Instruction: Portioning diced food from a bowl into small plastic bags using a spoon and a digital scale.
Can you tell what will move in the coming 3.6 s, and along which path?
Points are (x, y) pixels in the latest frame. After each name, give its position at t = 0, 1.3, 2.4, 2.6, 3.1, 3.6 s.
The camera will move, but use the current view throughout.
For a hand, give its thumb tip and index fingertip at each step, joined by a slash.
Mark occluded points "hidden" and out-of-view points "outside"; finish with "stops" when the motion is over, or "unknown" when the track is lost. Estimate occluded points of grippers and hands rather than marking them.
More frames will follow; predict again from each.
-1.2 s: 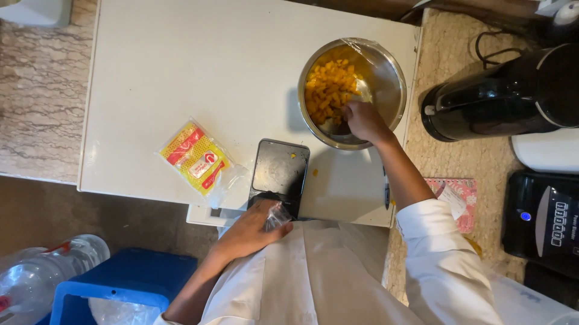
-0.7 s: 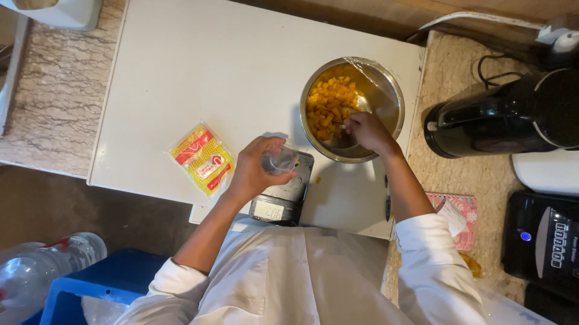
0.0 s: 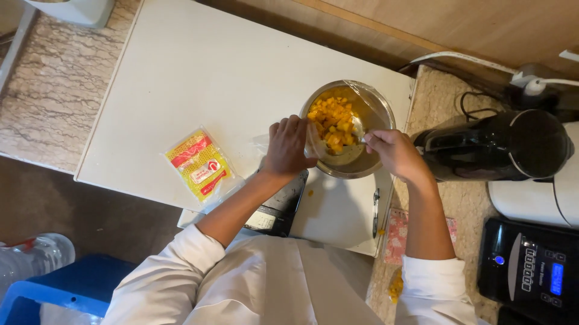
small clear plastic bag: (312, 142) (311, 143) (281, 173) (283, 175) (279, 178) (288, 155)
metal spoon: (355, 142) (372, 120) (326, 122) (321, 122) (318, 136) (336, 146)
left hand: (312, 162)/(308, 123) (322, 156)/(316, 126) (297, 186)/(283, 157) (295, 186)/(284, 159) (293, 193)/(281, 160) (300, 172)/(286, 147)
right hand: (370, 137)/(368, 153) (390, 130)/(393, 141) (330, 136)/(329, 142) (325, 138)/(324, 144) (322, 137)/(319, 144) (353, 143)/(352, 154)

